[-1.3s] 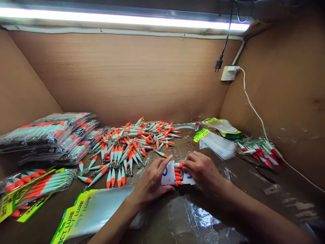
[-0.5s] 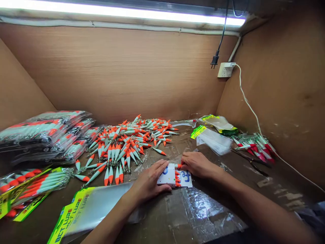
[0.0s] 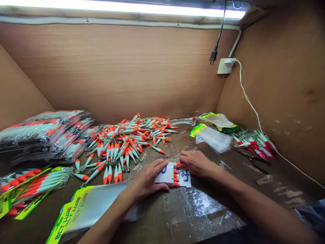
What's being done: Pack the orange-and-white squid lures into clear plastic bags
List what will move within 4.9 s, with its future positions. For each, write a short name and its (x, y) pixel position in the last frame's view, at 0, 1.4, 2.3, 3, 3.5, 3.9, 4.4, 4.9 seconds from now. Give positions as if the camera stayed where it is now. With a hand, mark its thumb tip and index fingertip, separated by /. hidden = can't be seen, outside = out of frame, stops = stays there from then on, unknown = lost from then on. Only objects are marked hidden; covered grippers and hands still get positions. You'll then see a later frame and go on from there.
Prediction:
white card sleeve with blue lettering: (172, 175) (167, 170) (168, 169) (172, 166) (175, 167) (173, 168) (162, 161) (156, 161)
left hand: (167, 190)/(169, 162) (167, 186)/(168, 160) (165, 186)/(167, 161) (166, 179)/(168, 158) (166, 180)/(169, 156) (164, 179)/(170, 157) (160, 165)/(160, 147) (147, 171)/(151, 153)
right hand: (180, 164)/(183, 163) (179, 173)/(179, 173) (185, 165)/(185, 167) (189, 164)/(186, 164) (184, 159)/(182, 158) (184, 161)/(181, 160) (194, 148)/(190, 142) (189, 153)/(182, 151)

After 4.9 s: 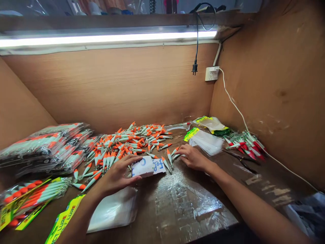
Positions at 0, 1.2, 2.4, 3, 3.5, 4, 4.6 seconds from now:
white card sleeve with blue lettering: (147, 167) (163, 185) (164, 182) (162, 181) (164, 183) (161, 180) (160, 178)
orange-and-white squid lure: hidden (182, 177) (168, 192) (170, 190) (169, 190) (167, 188) (168, 187)
orange-and-white squid lure: hidden hidden (170, 161) (173, 178) hidden hidden (168, 182)
orange-and-white squid lure: hidden (164, 148) (164, 148) (164, 148) (164, 148) (172, 155) (167, 170)
left hand: (139, 176)/(143, 159) (154, 203)/(159, 174) (154, 201)/(155, 168) (156, 200)/(157, 168) (155, 202)/(156, 168) (154, 199)/(155, 166) (154, 194)/(154, 164)
right hand: (181, 158)/(174, 156) (186, 178)/(187, 178) (175, 156)/(176, 157) (175, 179)/(175, 179) (173, 153)/(172, 154) (182, 157)/(181, 156) (173, 171)/(175, 170)

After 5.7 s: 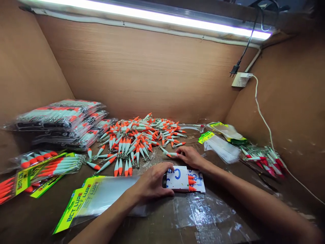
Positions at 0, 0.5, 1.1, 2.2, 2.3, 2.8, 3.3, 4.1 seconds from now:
clear plastic bag with yellow header: (219, 146) (219, 146) (219, 146) (219, 146) (219, 146) (219, 146) (214, 141) (215, 141)
orange-and-white squid lure: (173, 155) (193, 170) (187, 173) (187, 172) (188, 172) hidden hidden hidden
orange-and-white squid lure: (166, 152) (166, 152) (166, 152) (196, 167) (195, 169) (188, 170) hidden hidden
left hand: (172, 195)/(174, 171) (173, 191)/(173, 172) (172, 192)/(173, 172) (172, 192)/(174, 171) (172, 191)/(174, 170) (172, 192)/(174, 172) (177, 197)/(179, 176) (188, 213)/(189, 179)
right hand: (177, 155)/(177, 155) (200, 172)/(197, 172) (184, 172)/(185, 174) (202, 167)/(201, 167) (200, 170)/(199, 170) (185, 170)/(185, 170) (216, 147)/(217, 147) (215, 146)/(217, 147)

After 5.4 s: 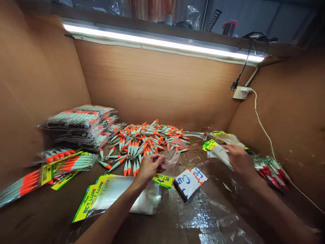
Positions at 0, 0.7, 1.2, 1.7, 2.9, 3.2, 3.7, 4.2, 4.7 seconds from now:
white card sleeve with blue lettering: (190, 182) (190, 182) (190, 182) (190, 182) (220, 181) (217, 188) (210, 197) (209, 196) (212, 195)
clear plastic bag with yellow header: (167, 168) (188, 197) (244, 243) (238, 223) (180, 179) (180, 187) (181, 186) (182, 187) (184, 189)
left hand: (168, 157)/(168, 162) (188, 173)/(186, 180) (241, 237)/(234, 229) (231, 197)/(221, 206) (181, 163)/(176, 171) (186, 173)/(179, 180) (196, 187)/(196, 176) (206, 187)/(199, 182) (206, 194)/(203, 199)
right hand: (223, 154)/(218, 150) (192, 179)/(193, 159) (242, 243)/(226, 214) outside/(289, 225) (229, 195)/(228, 174) (232, 203)/(227, 180) (229, 212)/(215, 182) (229, 212)/(215, 179) (228, 211)/(216, 179)

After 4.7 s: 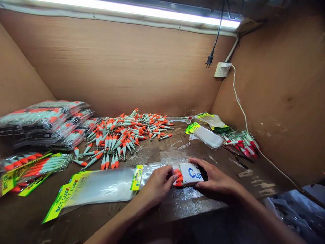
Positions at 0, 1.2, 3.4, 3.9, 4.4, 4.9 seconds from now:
white card sleeve with blue lettering: (187, 174) (182, 175) (136, 139) (149, 152) (152, 153) (161, 156)
clear plastic bag with yellow header: (152, 176) (153, 177) (139, 165) (153, 180) (154, 178) (166, 184)
left hand: (177, 175)/(176, 180) (182, 182)/(182, 183) (146, 151)/(148, 133) (136, 144)/(159, 143) (139, 146)/(162, 146) (154, 158)/(166, 157)

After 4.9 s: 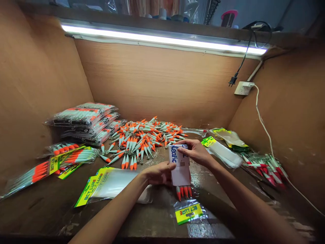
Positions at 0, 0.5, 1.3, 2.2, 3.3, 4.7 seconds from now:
white card sleeve with blue lettering: (180, 165) (187, 166) (185, 165) (170, 148) (169, 156) (165, 154)
clear plastic bag with yellow header: (185, 194) (185, 197) (180, 197) (173, 170) (174, 180) (175, 189)
left hand: (175, 165)/(184, 167) (195, 185)/(192, 173) (194, 181)/(189, 168) (181, 160)/(177, 152) (165, 145)/(170, 142) (161, 147)/(164, 137)
right hand: (179, 149)/(176, 146) (190, 150)/(190, 147) (190, 149)/(190, 148) (183, 159)/(178, 157) (178, 170)/(179, 171) (171, 183)/(177, 156)

